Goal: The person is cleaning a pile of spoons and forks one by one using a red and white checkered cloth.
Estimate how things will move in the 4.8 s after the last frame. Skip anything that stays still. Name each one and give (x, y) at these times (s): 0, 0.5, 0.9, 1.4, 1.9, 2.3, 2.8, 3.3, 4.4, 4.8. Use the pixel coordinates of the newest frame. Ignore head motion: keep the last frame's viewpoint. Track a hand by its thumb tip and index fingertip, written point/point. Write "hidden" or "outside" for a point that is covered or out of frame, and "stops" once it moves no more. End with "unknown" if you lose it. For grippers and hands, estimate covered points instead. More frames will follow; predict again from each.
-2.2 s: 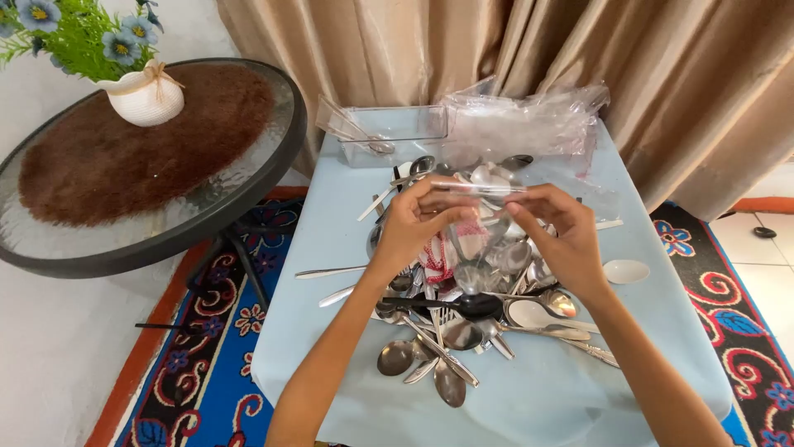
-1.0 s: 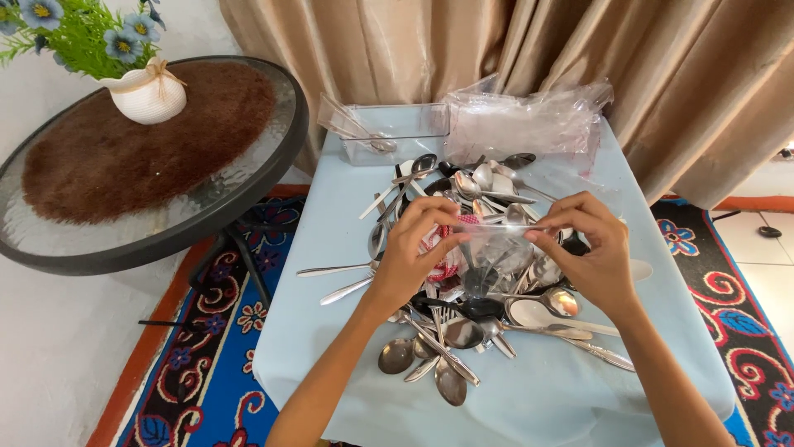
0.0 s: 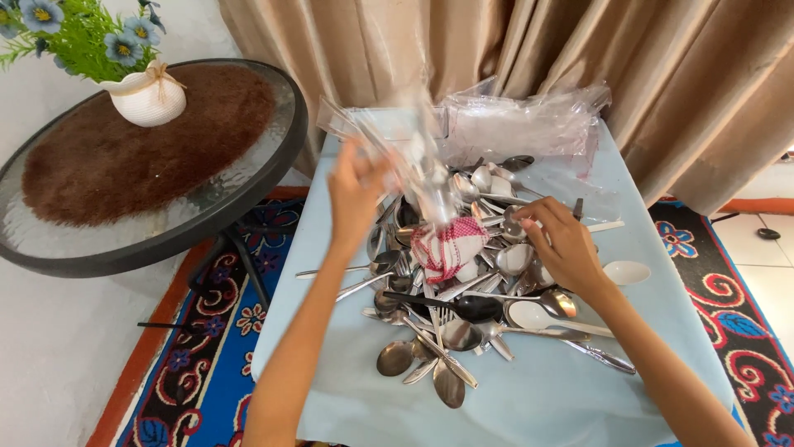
clear plastic bag with spoon: (416, 168) (366, 79) (367, 124) (362, 122) (358, 125) (366, 125) (366, 130) stops
left hand: (392, 154)/(369, 144) (352, 84)/(337, 84) (361, 117)/(349, 113) (354, 123)/(334, 112) (349, 134)/(327, 127) (364, 117)/(351, 105) (357, 132)/(346, 129) (355, 125)/(344, 134) (365, 142)/(333, 147) (444, 183)/(425, 179)
right hand: (524, 218)/(518, 217) (504, 243)/(508, 239) (495, 251)/(498, 250) (496, 254)/(499, 253) (495, 256)/(499, 255) (496, 255)/(500, 256) (494, 258)/(501, 258) (493, 257)/(501, 258) (495, 257)/(499, 254) (502, 262)/(500, 251)

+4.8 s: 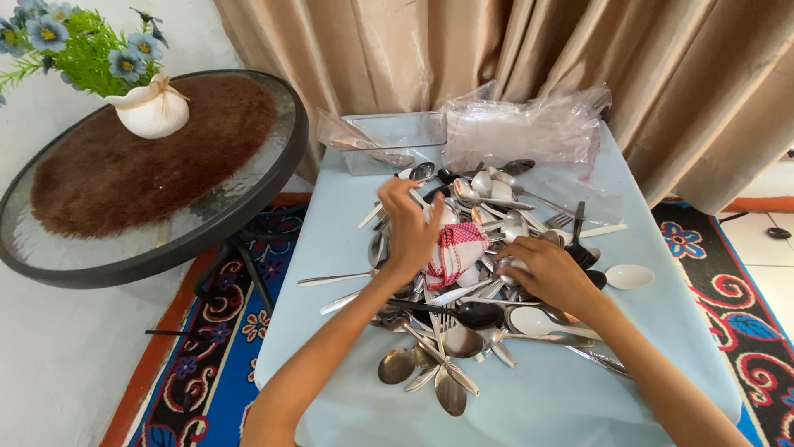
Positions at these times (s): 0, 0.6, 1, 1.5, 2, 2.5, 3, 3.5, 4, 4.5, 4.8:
red and white checkered cloth: (457, 253) (457, 253) (441, 261) (475, 222) (472, 223) (490, 282) (480, 266) (429, 202) (439, 196) (456, 198) (449, 199)
metal tablespoon: hidden (493, 218) (403, 190) (411, 197) (421, 201) (467, 228) (587, 175) (475, 209) (473, 213) (471, 218) (461, 226)
left hand: (441, 192)/(422, 189) (485, 238)/(490, 235) (401, 179)/(414, 191) (420, 191)/(420, 201) (468, 243)/(442, 215) (484, 289)/(482, 245) (474, 280)/(473, 233) (428, 203)/(418, 188) (416, 196)/(439, 184) (456, 238)/(444, 195) (464, 232)/(447, 197)
right hand: (501, 271)/(499, 260) (507, 227)/(531, 194) (453, 281)/(441, 235) (469, 214)/(487, 197) (473, 216)/(503, 206) (485, 235)/(474, 224) (604, 165)/(589, 168) (485, 218)/(470, 229) (480, 219)/(477, 242) (473, 228)/(471, 251) (464, 239)/(470, 264)

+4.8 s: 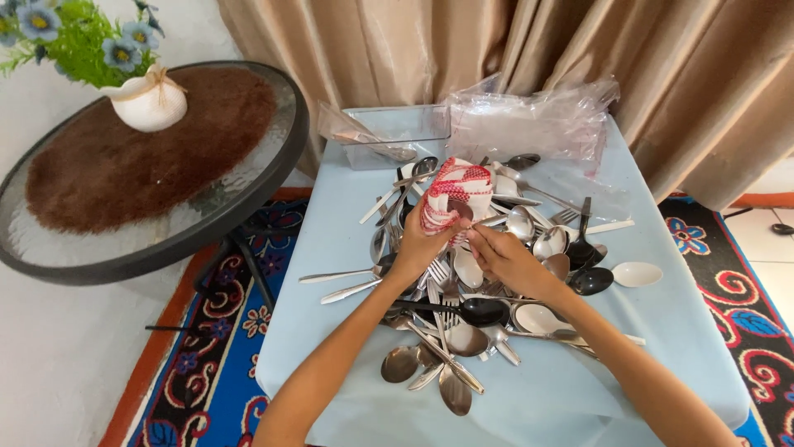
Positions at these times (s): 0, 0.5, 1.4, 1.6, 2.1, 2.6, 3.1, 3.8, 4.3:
red and white checkered cloth: (455, 194) (464, 200) (467, 218) (452, 218) (455, 219) (437, 210) (449, 220) (412, 199) (424, 208)
metal tablespoon: (466, 221) (484, 225) (488, 227) (487, 229) (487, 232) (466, 222) (476, 226) (461, 212) (461, 225)
left hand: (470, 227)/(453, 191) (455, 225)/(443, 184) (460, 217)/(469, 196) (456, 212)/(466, 203) (462, 220)/(472, 210) (427, 208)/(434, 195) (451, 216)/(463, 208) (426, 198)/(413, 184) (449, 204)/(430, 196)
right hand: (469, 234)/(475, 260) (487, 222)/(482, 239) (490, 231)/(498, 228) (486, 239)/(492, 238) (494, 234)/(495, 235) (489, 227)/(490, 229) (493, 229)/(494, 236) (483, 229)/(491, 243) (469, 235)/(474, 260)

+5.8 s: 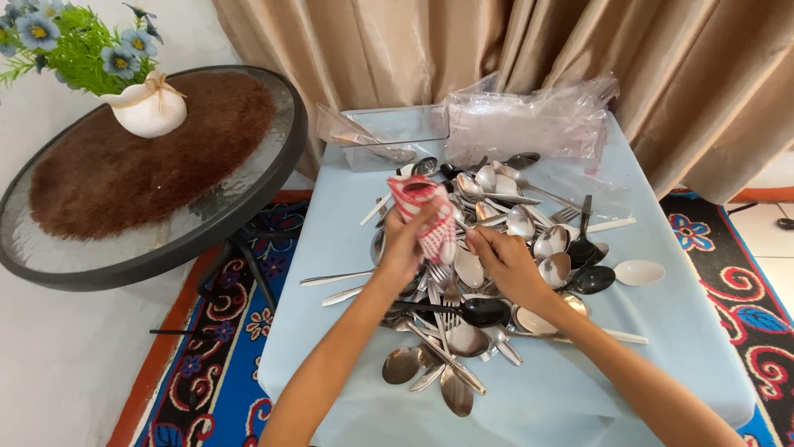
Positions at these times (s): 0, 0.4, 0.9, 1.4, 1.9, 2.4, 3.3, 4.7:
red and white checkered cloth: (424, 215) (415, 204) (432, 219) (420, 214) (419, 215) (402, 202) (405, 202) (412, 210)
left hand: (441, 201)/(430, 198) (440, 200)/(419, 186) (450, 214)/(452, 209) (432, 214)/(432, 198) (438, 205)/(417, 199) (425, 192)/(399, 177) (415, 194)/(407, 184) (436, 204)/(414, 189)
right hand: (472, 232)/(477, 258) (473, 227)/(480, 247) (488, 232)/(489, 237) (480, 232)/(487, 240) (465, 241)/(469, 264) (467, 237)/(476, 262) (474, 237)/(485, 247) (471, 234)/(481, 250)

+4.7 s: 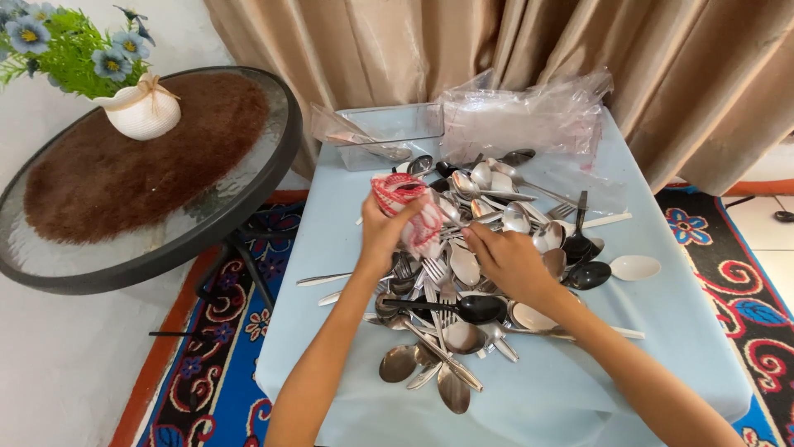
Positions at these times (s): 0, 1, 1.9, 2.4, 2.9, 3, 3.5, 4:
red and white checkered cloth: (408, 210) (400, 203) (405, 204) (403, 203) (442, 243) (442, 244) (444, 258) (460, 252)
metal tablespoon: (455, 222) (451, 222) (457, 223) (463, 221) (444, 206) (441, 209) (452, 235) (452, 229)
left hand: (431, 204)/(409, 189) (415, 196)/(392, 184) (397, 203)/(411, 193) (409, 194)/(401, 182) (443, 202)/(428, 192) (447, 205)/(434, 198) (450, 216)/(449, 207) (451, 213)/(442, 199)
right hand: (467, 233)/(478, 249) (468, 236)/(477, 250) (485, 230)/(491, 242) (487, 217)/(495, 229) (465, 236)/(468, 253) (464, 244)/(469, 255) (474, 216)/(440, 213) (464, 238)/(449, 215)

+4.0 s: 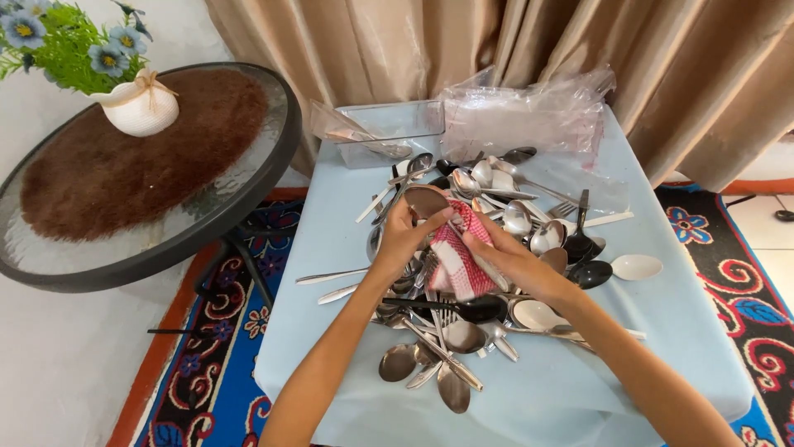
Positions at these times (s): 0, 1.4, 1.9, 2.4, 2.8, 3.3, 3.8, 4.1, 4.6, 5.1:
red and white checkered cloth: (462, 252) (470, 240) (480, 245) (481, 241) (511, 197) (488, 194) (516, 203) (521, 196) (502, 201) (513, 210)
metal tablespoon: (453, 228) (451, 216) (435, 210) (415, 197) (411, 195) (472, 230) (476, 231) (470, 216) (468, 224) (473, 224)
left hand: (452, 212)/(443, 198) (455, 209)/(464, 209) (414, 186)/(423, 191) (435, 197)/(458, 196) (415, 197)/(433, 222) (481, 248)/(476, 274) (472, 240)/(464, 263) (453, 223)/(440, 233) (464, 237)/(456, 246) (458, 231)/(439, 238)
right hand: (465, 238)/(450, 214) (469, 230)/(467, 225) (469, 243)/(470, 233) (471, 239)/(472, 228) (545, 172)/(524, 161) (502, 206)/(490, 173) (489, 214)/(502, 182) (493, 215)/(508, 194) (498, 208)/(496, 189) (505, 217)/(503, 196)

